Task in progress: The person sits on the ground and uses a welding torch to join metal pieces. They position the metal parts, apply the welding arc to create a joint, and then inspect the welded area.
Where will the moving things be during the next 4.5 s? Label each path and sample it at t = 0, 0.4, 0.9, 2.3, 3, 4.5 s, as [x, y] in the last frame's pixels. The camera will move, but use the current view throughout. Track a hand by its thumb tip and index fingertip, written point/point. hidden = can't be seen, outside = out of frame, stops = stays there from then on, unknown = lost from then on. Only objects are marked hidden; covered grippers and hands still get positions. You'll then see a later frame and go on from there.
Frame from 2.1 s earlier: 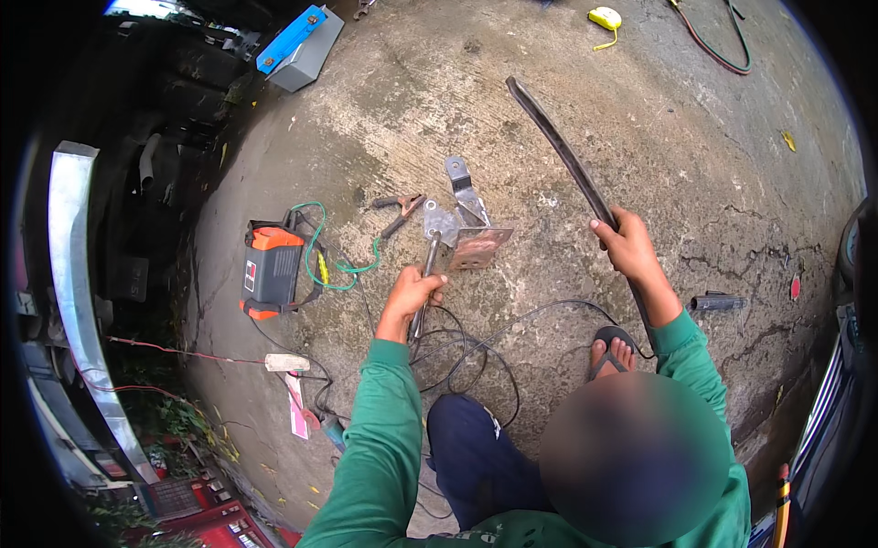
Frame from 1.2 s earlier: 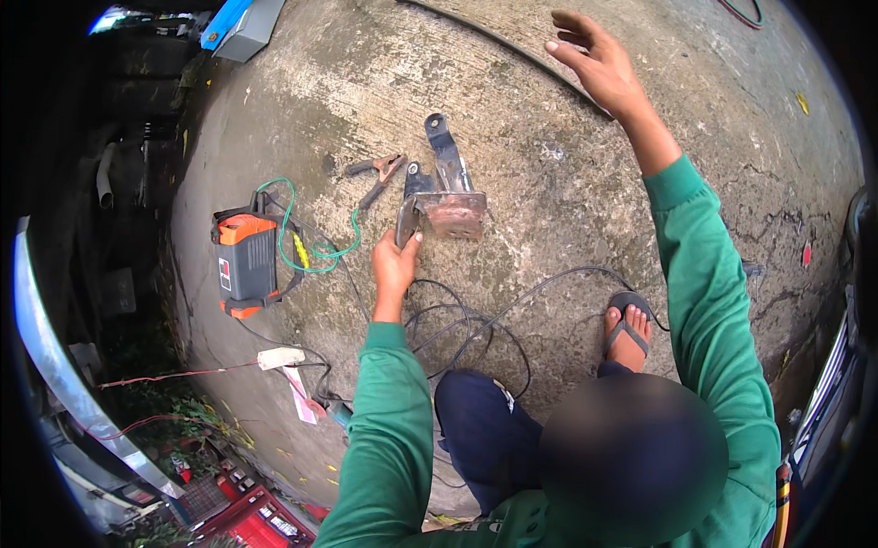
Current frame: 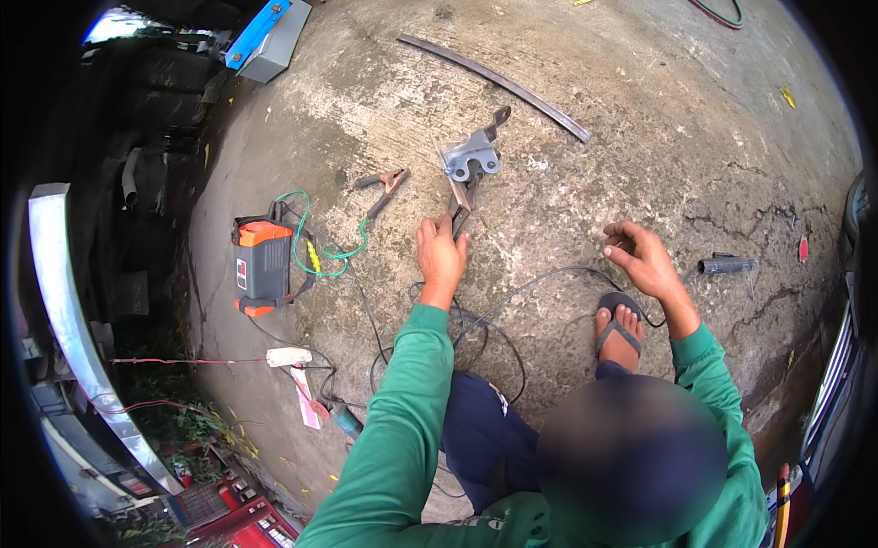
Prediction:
metal bracket with plate: [471, 155] [439, 151] [464, 156] [446, 165] stops
locking pliers: [458, 219] [451, 207] [466, 214] [471, 236] stops
ground clamp with green cable: [384, 186] [384, 186] [384, 186] [387, 182] [438, 232] [413, 229]
black welding electrode holder: [724, 264] [724, 264] [724, 264] [739, 204] [712, 210] [696, 192]
left hand: [463, 235]/[444, 213] [454, 235]/[440, 215] [472, 244]/[453, 219] [380, 207]/[362, 175] [447, 272]/[415, 249] [431, 253]/[394, 236]
right hand: [608, 251]/[609, 232] [595, 259]/[596, 239] [607, 266]/[610, 249] [739, 222]/[755, 200] [712, 231]/[710, 226] [696, 218]/[699, 204]

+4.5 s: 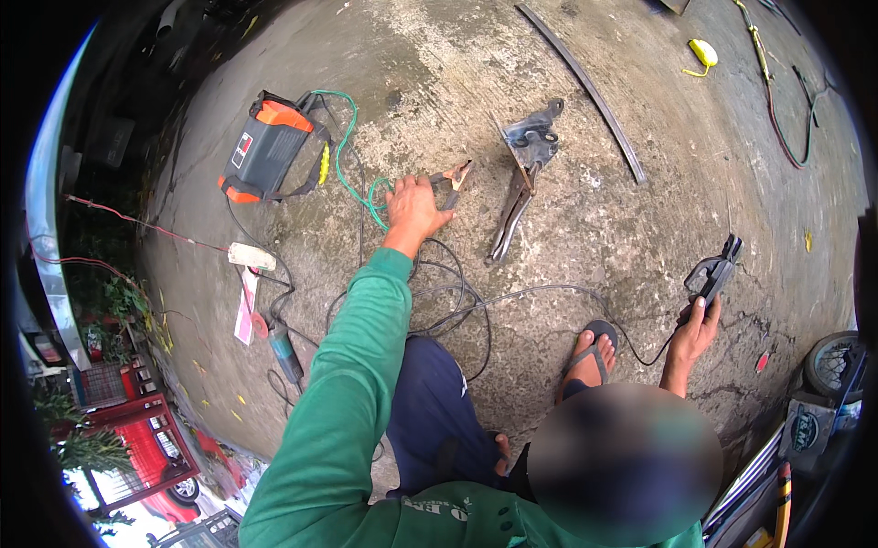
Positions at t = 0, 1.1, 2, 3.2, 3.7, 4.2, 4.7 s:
locking pliers: [512, 216] [523, 211] [523, 222] [530, 225] [526, 226] [519, 218] [515, 203]
ground clamp with green cable: [449, 184] [450, 181] [459, 168] [468, 131] [501, 114] stops
black welding electrode holder: [713, 278] [692, 264] [692, 264] [692, 264] [692, 264] [692, 264] [707, 255]
left hand: [456, 214]/[426, 182] [519, 240]/[517, 218] [445, 200]/[429, 166] [442, 151]/[463, 118] [445, 142]/[459, 106] [523, 261]/[503, 221] [493, 247]/[497, 215]
right hand: [702, 298]/[707, 288] [623, 258]/[640, 245] [516, 245]/[533, 252] [526, 248]/[545, 257] [522, 248]/[540, 258] [584, 244]/[593, 239] [687, 267]/[713, 258]

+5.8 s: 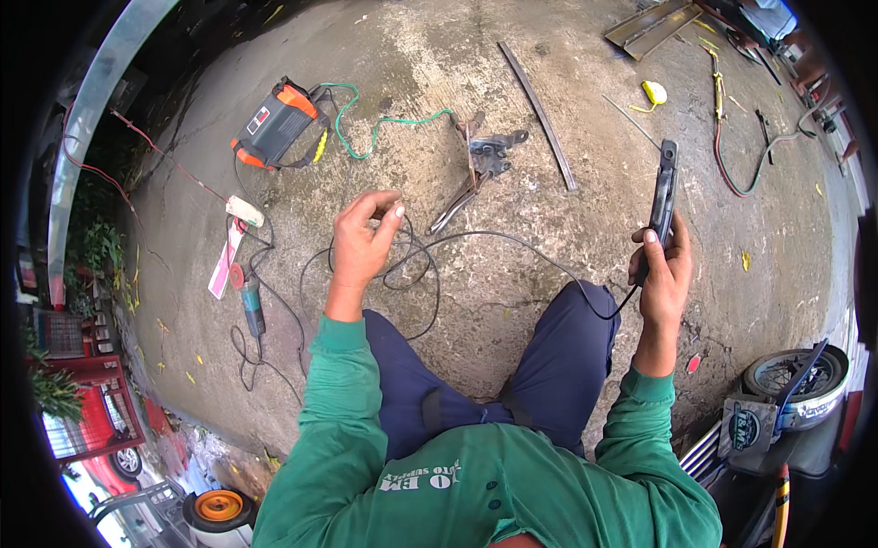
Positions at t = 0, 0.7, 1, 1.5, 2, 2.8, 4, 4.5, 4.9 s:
black welding electrode holder: [661, 203] [596, 145] [605, 168] [532, 126] [510, 121] [513, 126] [521, 113] [512, 116] [524, 110]
left hand: [398, 210]/[394, 198] [504, 256]/[499, 227] [531, 336]/[521, 329] [522, 348]/[509, 333] [510, 340]/[506, 320] [508, 341]/[516, 312] [544, 359]/[537, 339] [528, 360]/[525, 334] [525, 355]/[520, 333]
right hand: [646, 232]/[667, 205] [594, 190]/[607, 158] [599, 207]/[612, 181] [551, 165]/[556, 137] [531, 160]/[534, 133] [531, 159]/[535, 137] [540, 145]/[542, 124] [535, 144]/[537, 125] [543, 140]/[544, 123]

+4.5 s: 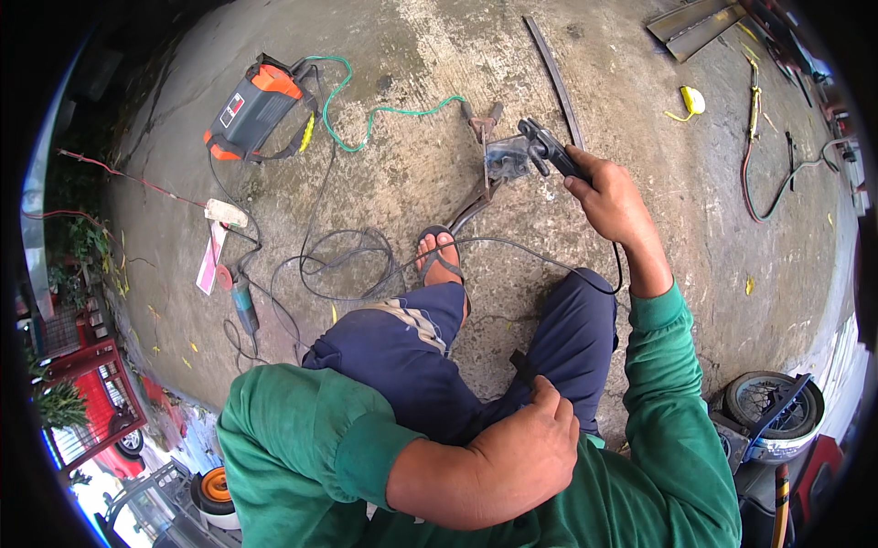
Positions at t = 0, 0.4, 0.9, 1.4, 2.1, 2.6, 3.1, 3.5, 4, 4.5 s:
right hand: [569, 180]/[572, 151] [578, 175]/[580, 148] [571, 180]/[572, 152] [577, 177]/[580, 150] [577, 178]/[580, 148] [562, 196]/[566, 164] [562, 196]/[567, 165] [566, 195]/[572, 163] [560, 201]/[565, 168] [554, 198]/[558, 162]

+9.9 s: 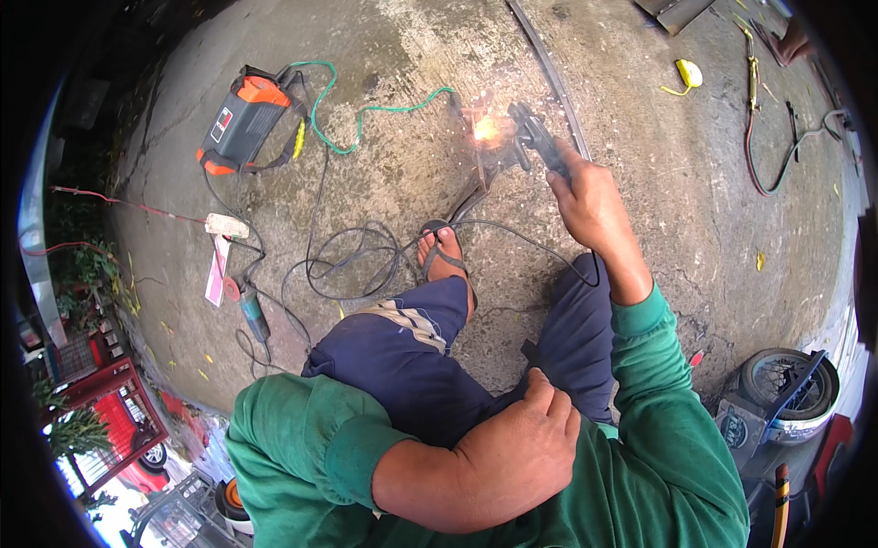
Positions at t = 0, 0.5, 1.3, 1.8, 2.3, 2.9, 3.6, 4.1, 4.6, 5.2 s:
black welding electrode holder: [539, 138] [532, 149] [528, 150] [542, 144] [533, 151] [530, 152] [528, 153] [540, 140] [530, 152] [527, 156]

